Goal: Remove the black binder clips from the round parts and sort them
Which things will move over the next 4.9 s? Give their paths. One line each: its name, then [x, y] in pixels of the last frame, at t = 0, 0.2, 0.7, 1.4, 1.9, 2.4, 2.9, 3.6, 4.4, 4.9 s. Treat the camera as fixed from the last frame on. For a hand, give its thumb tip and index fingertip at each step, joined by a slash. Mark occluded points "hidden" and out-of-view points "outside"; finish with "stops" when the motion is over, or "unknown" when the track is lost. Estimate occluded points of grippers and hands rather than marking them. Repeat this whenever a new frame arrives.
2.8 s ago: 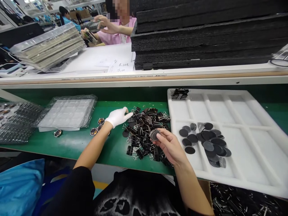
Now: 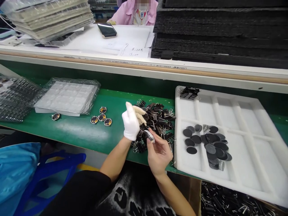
round watch case with black disc: [149, 136] [147, 135] [165, 138] [144, 139] [149, 140] [150, 138] [159, 139] [194, 94] [191, 97] [189, 98]
black binder clip: [144, 128] [142, 128] [161, 145] hidden hidden hidden hidden hidden hidden hidden
black binder clip: hidden hidden hidden [142, 130] [143, 132] [144, 131] [154, 131] hidden hidden hidden
left hand: [126, 102]/[144, 113] [125, 104]/[143, 114] [115, 112]/[113, 117] [139, 120]/[143, 123] [141, 110]/[140, 123] [143, 111]/[141, 125] [154, 114]/[154, 124] [188, 98]/[183, 96] [185, 99]/[180, 98] [153, 97]/[150, 97]
right hand: [149, 140]/[152, 137] [146, 138]/[149, 136] [164, 136]/[163, 135] [143, 142]/[141, 137] [147, 142]/[147, 136] [147, 140]/[147, 135] [159, 141]/[159, 136] [192, 135]/[192, 129] [189, 134]/[191, 127] [200, 139]/[202, 135]

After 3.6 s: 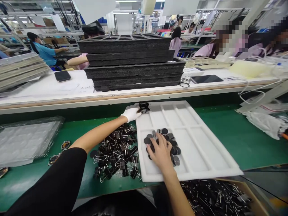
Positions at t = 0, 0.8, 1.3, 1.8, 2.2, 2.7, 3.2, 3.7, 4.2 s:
round metal watch case: hidden hidden hidden [72, 159] [93, 159] [102, 166] [110, 164] [102, 169] [110, 172]
black round disc: hidden hidden hidden [135, 149] [93, 159] [105, 166] [113, 164] [104, 170] [112, 174]
black binder clip: hidden hidden hidden hidden hidden hidden [103, 145] [104, 161] [110, 165]
left hand: [141, 113]/[139, 112] [140, 115]/[138, 114] [108, 122]/[109, 121] [75, 165]/[75, 156] [97, 164]/[97, 154] [101, 167]/[101, 157] [102, 147]/[99, 149] [99, 164]/[95, 165] [106, 171]/[93, 171]
right hand: [150, 144]/[150, 138] [148, 144]/[150, 137] [153, 146]/[154, 142] [133, 152]/[138, 143] [100, 164]/[87, 164] [104, 167]/[105, 161] [112, 163]/[114, 158] [105, 173]/[103, 167] [113, 174]/[110, 170]

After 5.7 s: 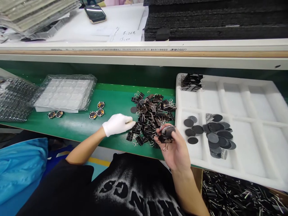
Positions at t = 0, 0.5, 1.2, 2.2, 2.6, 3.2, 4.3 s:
round metal watch case: [168, 132] [150, 143] [163, 138] [201, 128] [215, 134] [198, 88] [190, 91]
black round disc: [168, 131] [150, 143] [163, 138] [197, 126] [209, 131] [194, 88] hidden
black binder clip: [165, 139] [148, 149] hidden [203, 130] [214, 133] hidden hidden
black binder clip: [136, 128] [147, 133] [157, 141] [190, 127] [203, 131] hidden hidden
left hand: [134, 122]/[124, 126] [140, 137]/[129, 136] [142, 142]/[131, 142] [186, 129]/[175, 130] [206, 134]/[191, 131] [195, 93]/[189, 88] [101, 117]/[95, 107]
right hand: [171, 130]/[165, 127] [150, 143]/[148, 140] [162, 138]/[159, 136] [197, 134]/[199, 119] [209, 135]/[205, 128] [204, 128]/[207, 123] unknown

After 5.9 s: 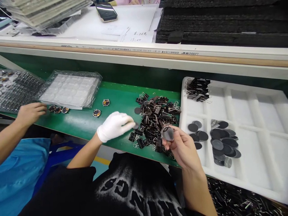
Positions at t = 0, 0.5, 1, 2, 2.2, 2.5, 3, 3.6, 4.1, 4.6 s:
round metal watch case: [167, 133] [168, 131] [152, 136] [168, 127] [165, 129] [169, 128] [167, 135] [159, 147] [154, 134] [192, 158]
black round disc: [168, 134] [168, 131] [152, 136] [167, 127] [164, 129] [169, 128] [167, 134] [159, 147] [154, 134] hidden
black binder clip: hidden [139, 132] [146, 129] [157, 131] [156, 132] [163, 131] [167, 144] hidden hidden [186, 165]
black binder clip: hidden hidden hidden hidden hidden hidden [129, 125] [149, 140] hidden hidden
left hand: [135, 126]/[133, 123] [136, 128]/[133, 130] [144, 121]/[145, 122] [146, 136]/[137, 139] [147, 137]/[138, 141] [142, 129]/[139, 134] [127, 125]/[121, 131] [147, 145]/[132, 142] [150, 124]/[144, 130] [144, 119]/[140, 125]
right hand: [172, 130]/[165, 128] [168, 131]/[168, 127] [153, 136]/[153, 131] [167, 127]/[166, 123] [163, 129]/[163, 124] [169, 129]/[169, 124] [165, 134]/[162, 131] [159, 150]/[154, 146] [154, 136]/[149, 130] [194, 160]/[187, 153]

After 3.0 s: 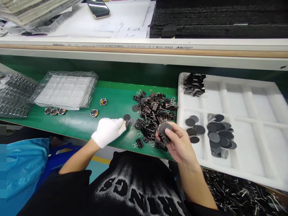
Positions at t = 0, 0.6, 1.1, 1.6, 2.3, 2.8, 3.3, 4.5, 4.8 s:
round metal watch case: [165, 130] [158, 143] [154, 129] [197, 146] outside outside [157, 175] [141, 92] [131, 87]
black round disc: [165, 129] [157, 142] [152, 130] hidden hidden hidden [155, 167] [141, 93] [132, 88]
black binder clip: [165, 139] hidden hidden [184, 158] hidden hidden hidden hidden hidden
black binder clip: [128, 123] [148, 136] hidden hidden hidden hidden [150, 155] hidden hidden
left hand: [126, 123]/[120, 130] [145, 141]/[131, 139] [148, 121]/[143, 127] [142, 116]/[138, 123] [151, 154]/[152, 156] unknown
right hand: [163, 129]/[160, 127] [157, 145]/[153, 141] [152, 132]/[147, 127] [192, 153]/[185, 147] outside/[182, 208] [186, 215]/[174, 201] [158, 170]/[152, 164] [140, 100]/[138, 91] [133, 92]/[130, 88]

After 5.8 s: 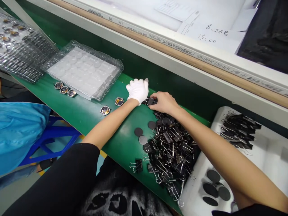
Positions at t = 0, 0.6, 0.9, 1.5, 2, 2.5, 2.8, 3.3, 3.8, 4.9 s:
round metal watch case: [152, 101] [172, 109] [224, 172] [258, 151] [258, 163] stops
round metal watch case: [119, 101] [119, 101] [119, 101] [119, 101] [119, 101] [121, 101] [158, 142] [173, 171] [192, 182] [173, 192]
black round disc: hidden hidden hidden hidden [224, 191] [243, 197] [210, 188] [173, 170] [191, 181] [172, 191]
black binder clip: hidden [173, 108] [203, 154] hidden hidden hidden hidden hidden hidden hidden
black binder clip: [147, 101] [162, 104] [180, 135] hidden hidden hidden hidden hidden hidden hidden
black binder clip: hidden hidden hidden hidden hidden hidden hidden hidden [148, 148] [161, 166]
left hand: [145, 83]/[143, 81] [158, 89]/[157, 95] [169, 129]/[169, 126] [136, 124]/[141, 122] [121, 120]/[124, 114] [124, 107]/[123, 99] [156, 147]/[164, 135] [169, 174]/[180, 164] [146, 152]/[145, 140] [159, 173]/[147, 160]
right hand: [150, 106]/[149, 99] [165, 100]/[158, 110] [192, 154]/[191, 148] [231, 142]/[230, 139] [221, 185]/[220, 174] [243, 195]/[237, 186] [214, 195]/[214, 191] [180, 181]/[183, 162] [197, 186]/[192, 172] [172, 192]/[166, 182]

